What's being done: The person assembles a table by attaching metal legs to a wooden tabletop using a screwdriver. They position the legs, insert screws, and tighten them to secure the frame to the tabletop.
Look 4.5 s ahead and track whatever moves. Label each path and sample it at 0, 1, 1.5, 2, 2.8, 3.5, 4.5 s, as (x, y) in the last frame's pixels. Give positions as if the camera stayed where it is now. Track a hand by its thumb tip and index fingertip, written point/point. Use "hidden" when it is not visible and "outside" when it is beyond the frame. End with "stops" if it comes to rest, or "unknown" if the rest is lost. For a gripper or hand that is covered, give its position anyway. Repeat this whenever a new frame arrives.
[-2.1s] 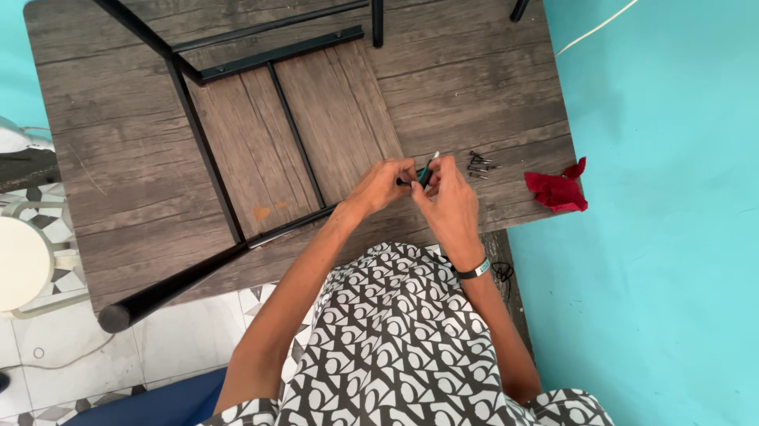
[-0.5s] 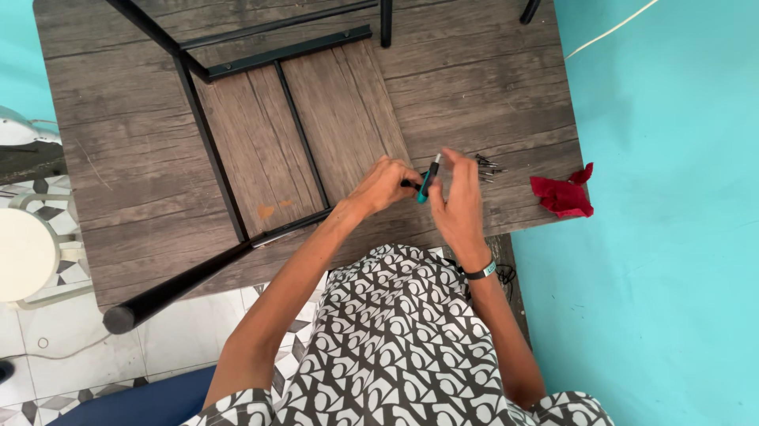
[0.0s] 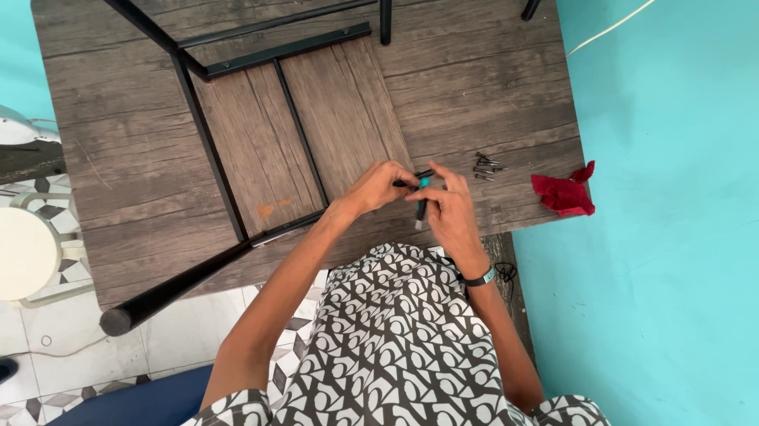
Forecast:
teal and black T-handle screwdriver: (422, 199) (429, 204) (421, 203) (421, 206) (457, 191) (429, 183) (431, 185)
left hand: (411, 194)/(419, 187) (419, 209)/(424, 188) (410, 204)/(420, 192) (410, 207)/(406, 194) (393, 194)/(390, 180) (393, 193)/(392, 181) (391, 191)/(397, 180)
right hand: (429, 198)/(410, 188) (420, 199)/(432, 179) (410, 224)/(415, 195) (417, 215)/(420, 198) (448, 198)/(464, 170) (413, 181)/(413, 179) (417, 189)/(424, 181)

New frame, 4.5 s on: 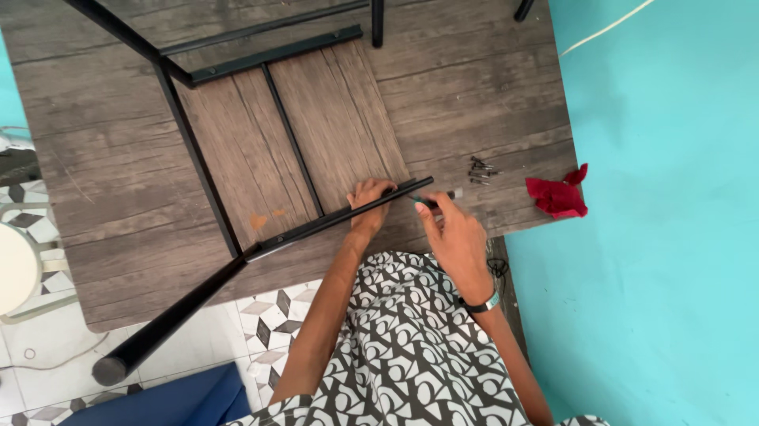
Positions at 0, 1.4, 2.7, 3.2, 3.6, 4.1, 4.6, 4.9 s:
teal and black T-handle screwdriver: (433, 201) (459, 198) (450, 192) (436, 188) (419, 197) (418, 198) (411, 202) (423, 201)
right hand: (419, 205)/(426, 196) (452, 205)/(463, 192) (443, 201)/(455, 189) (428, 198)/(441, 186) (429, 203)/(418, 187) (414, 205)/(418, 179) (423, 207)/(412, 192) (409, 211)/(417, 194)

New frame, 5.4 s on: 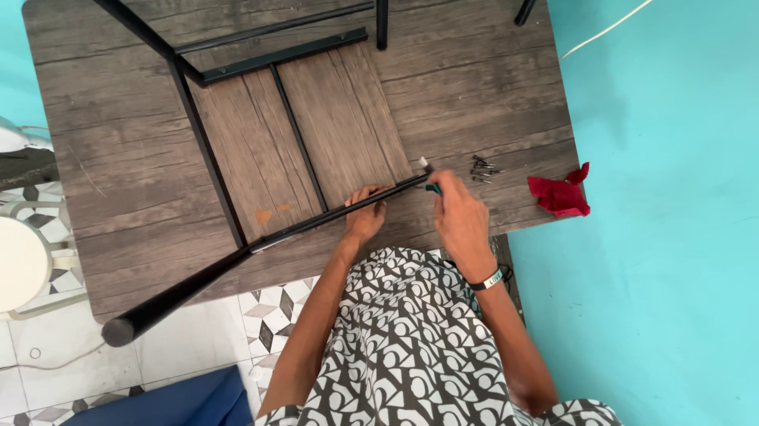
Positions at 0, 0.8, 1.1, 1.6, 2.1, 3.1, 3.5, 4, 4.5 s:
teal and black T-handle screwdriver: (432, 180) (425, 196) (430, 187) (410, 209) (418, 202) (432, 189) (406, 188) (412, 196) (406, 193)
right hand: (440, 197)/(437, 181) (430, 206)/(414, 187) (429, 208)/(421, 179) (425, 216)/(406, 200) (402, 188)/(415, 186) (423, 188)/(453, 169) (402, 192)/(404, 179) (400, 196)/(414, 195) (414, 203)/(409, 186)

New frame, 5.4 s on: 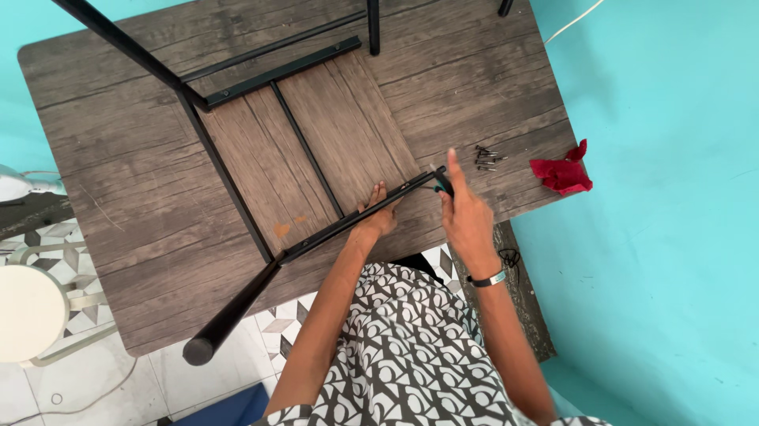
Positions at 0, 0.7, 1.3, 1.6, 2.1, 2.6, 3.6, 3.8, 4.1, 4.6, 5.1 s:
teal and black T-handle screwdriver: (444, 183) (441, 194) (418, 202) (476, 200) (479, 206) (470, 201) (450, 189) (443, 187) (434, 188) (420, 189) (417, 186)
left hand: (391, 212)/(401, 190) (400, 194)/(405, 186) (396, 189)/(399, 184) (399, 187)/(394, 181) (393, 191)/(397, 179) (392, 193)/(400, 178) (410, 212)/(412, 222) (428, 220)/(427, 217) (406, 213)/(404, 196) (353, 222)/(348, 197) (382, 216)/(378, 195)
right hand: (442, 193)/(449, 159) (424, 209)/(430, 184) (430, 211)/(429, 199) (473, 211)/(481, 201) (473, 214)/(479, 209) (465, 208)/(469, 203) (455, 190)/(447, 189) (451, 186)/(443, 188) (449, 190)/(444, 202) (413, 189)/(417, 194) (409, 186)/(406, 194)

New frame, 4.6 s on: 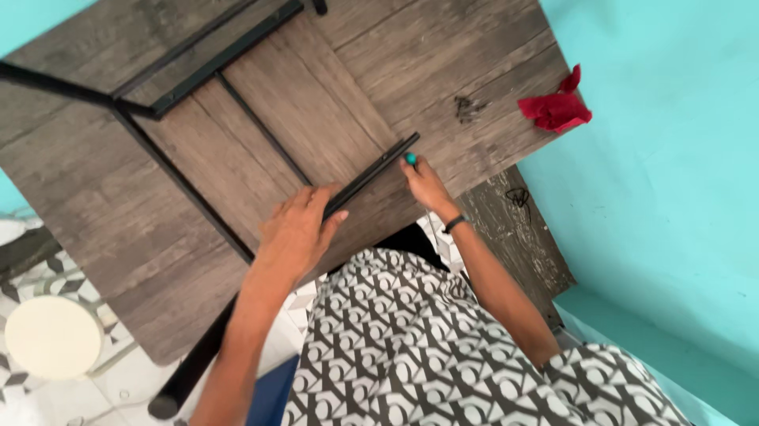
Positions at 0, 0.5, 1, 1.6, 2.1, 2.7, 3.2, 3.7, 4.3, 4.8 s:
teal and black T-handle screwdriver: (412, 160) (407, 158) (408, 163) (399, 169) (405, 166) (429, 175) (457, 174) (454, 176) (412, 165) (396, 174)
left hand: (340, 219)/(330, 193) (369, 206)/(361, 184) (373, 186)/(360, 177) (375, 187)/(363, 181) (376, 189)/(364, 186) (379, 187)/(368, 182) (378, 188)/(366, 183) (379, 187)/(369, 183) (377, 188)/(367, 185) (378, 152)/(392, 147)
right hand: (403, 162)/(410, 165) (399, 160)/(397, 168) (399, 163)/(405, 167) (392, 170)/(402, 164) (405, 172)/(400, 166) (429, 182)/(428, 165) (439, 171)/(448, 174) (436, 171)/(444, 174) (406, 173)/(426, 164) (399, 179)/(408, 162)

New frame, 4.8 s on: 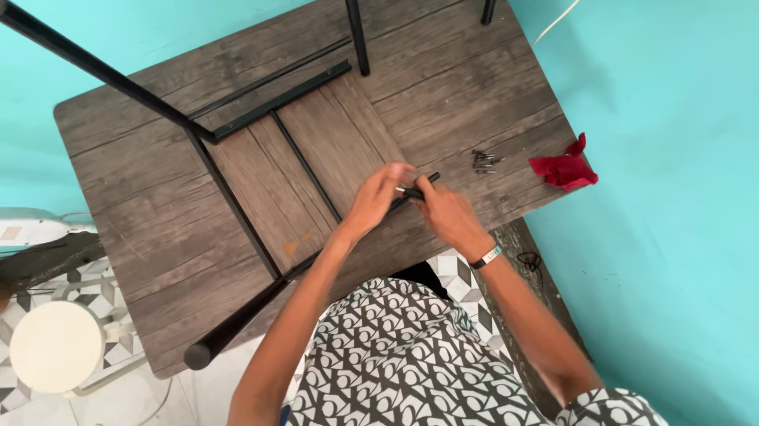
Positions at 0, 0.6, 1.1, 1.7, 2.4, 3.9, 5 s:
teal and black T-handle screwdriver: (413, 193) (427, 192) (433, 198) (429, 192) (422, 188) (433, 187) (429, 192)
left hand: (399, 169)/(412, 169) (419, 186)/(411, 190) (398, 196)/(397, 202) (409, 197)/(429, 183) (416, 195)/(427, 184) (416, 197)/(419, 190) (419, 195)/(426, 188)
right hand: (414, 198)/(424, 184) (430, 203)/(433, 198) (434, 201)/(425, 207) (436, 191)/(448, 174) (428, 195)/(423, 178) (423, 199)/(444, 175) (429, 209)/(434, 179)

